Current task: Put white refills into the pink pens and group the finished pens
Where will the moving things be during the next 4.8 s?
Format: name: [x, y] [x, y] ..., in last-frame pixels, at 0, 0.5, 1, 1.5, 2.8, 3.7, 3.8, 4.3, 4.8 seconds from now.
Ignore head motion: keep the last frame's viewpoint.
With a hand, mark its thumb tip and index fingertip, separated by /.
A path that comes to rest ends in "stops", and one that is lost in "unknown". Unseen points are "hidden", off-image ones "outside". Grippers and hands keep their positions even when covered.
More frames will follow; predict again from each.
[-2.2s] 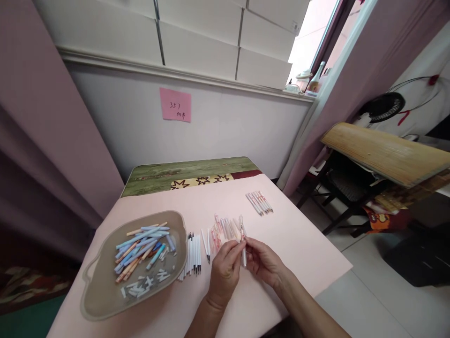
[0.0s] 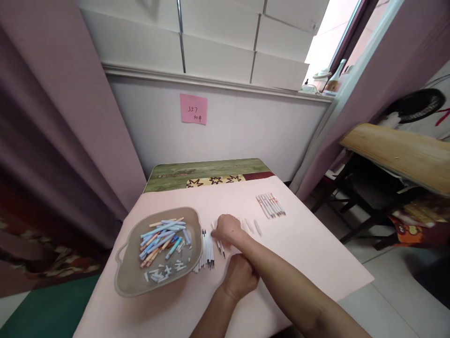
white pen refill: [220, 242] [231, 229] [241, 217] [228, 233] [253, 225] [265, 224] [262, 228] [251, 243] [258, 254]
right hand: [217, 231]/[219, 229] [264, 222]/[265, 224] [244, 222]/[246, 224] [229, 242]/[234, 241] [245, 224]/[248, 229] [266, 217]/[261, 221] [264, 219]/[260, 224] [254, 231]/[252, 241] [240, 239]/[242, 244]

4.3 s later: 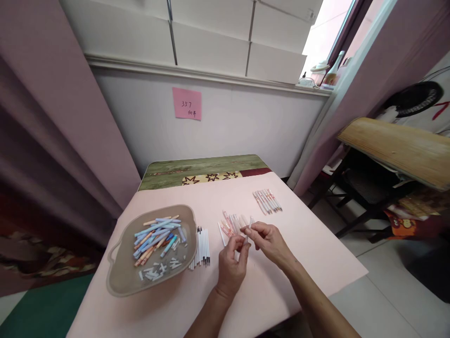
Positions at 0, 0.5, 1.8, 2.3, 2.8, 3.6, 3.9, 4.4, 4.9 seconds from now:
white pen refill: [245, 240] [252, 252] [260, 242] [273, 248] hidden hidden hidden hidden hidden
pink pen barrel: hidden [233, 234] [274, 217] [280, 224] [284, 245] [279, 247] [271, 240] [270, 244] [258, 232]
left hand: [248, 247]/[247, 243] [250, 261]/[254, 256] [263, 249]/[263, 251] [278, 259]/[275, 261] [286, 264]/[288, 268] [282, 264]/[285, 268] [276, 256]/[275, 258] [270, 254]/[258, 243] [241, 230]/[239, 228]
right hand: [248, 229]/[246, 239] [234, 237]/[238, 242] [274, 222]/[269, 224] [281, 232]/[274, 234] [294, 241]/[274, 232] [285, 246]/[270, 246] [276, 243]/[265, 237] [273, 241]/[266, 238] [265, 238]/[264, 233]

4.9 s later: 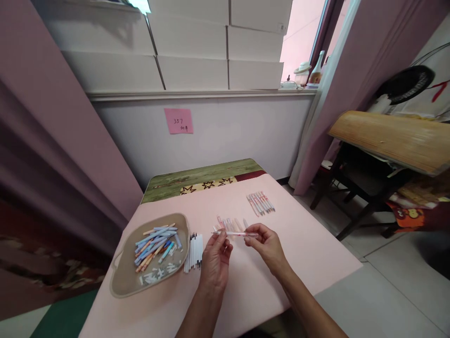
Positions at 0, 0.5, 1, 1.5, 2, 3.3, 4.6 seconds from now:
pink pen barrel: [240, 234] [230, 221] [232, 228] [233, 214] stops
left hand: [225, 233]/[223, 231] [225, 215]/[222, 214] [225, 225]/[226, 228] [224, 214]/[221, 216] [233, 223]/[229, 218] [235, 227]/[232, 227] [235, 226]/[238, 229]
right hand: [245, 238]/[246, 234] [241, 224]/[240, 235] [238, 229]/[234, 219] [244, 212]/[244, 210] [239, 212]/[238, 219] [231, 210]/[234, 214] [235, 205]/[237, 210]

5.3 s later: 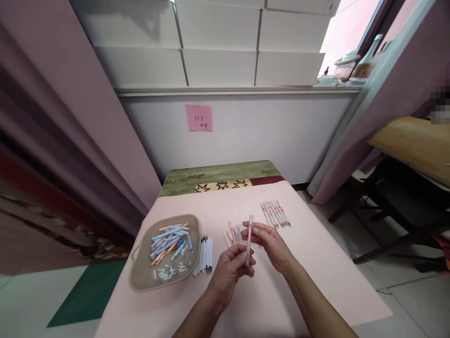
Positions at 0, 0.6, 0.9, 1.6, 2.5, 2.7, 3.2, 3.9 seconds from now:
white pen refill: hidden hidden hidden hidden [204, 257] [198, 276] [143, 304] [135, 289]
pink pen barrel: [250, 236] [246, 238] [244, 235] [251, 235] [236, 239] [212, 269] [184, 246] hidden
left hand: [250, 250]/[254, 254] [245, 253]/[248, 254] [243, 252]/[246, 252] [248, 256]/[250, 257] [215, 265]/[216, 260] [211, 275]/[210, 260] [165, 292]/[166, 283] [160, 275]/[160, 267]
right hand: [253, 227]/[246, 226] [245, 232]/[245, 231] [243, 231]/[242, 228] [252, 226]/[249, 219] [237, 234]/[237, 236] [213, 262]/[221, 271] [190, 247]/[189, 249] [174, 256]/[177, 246]

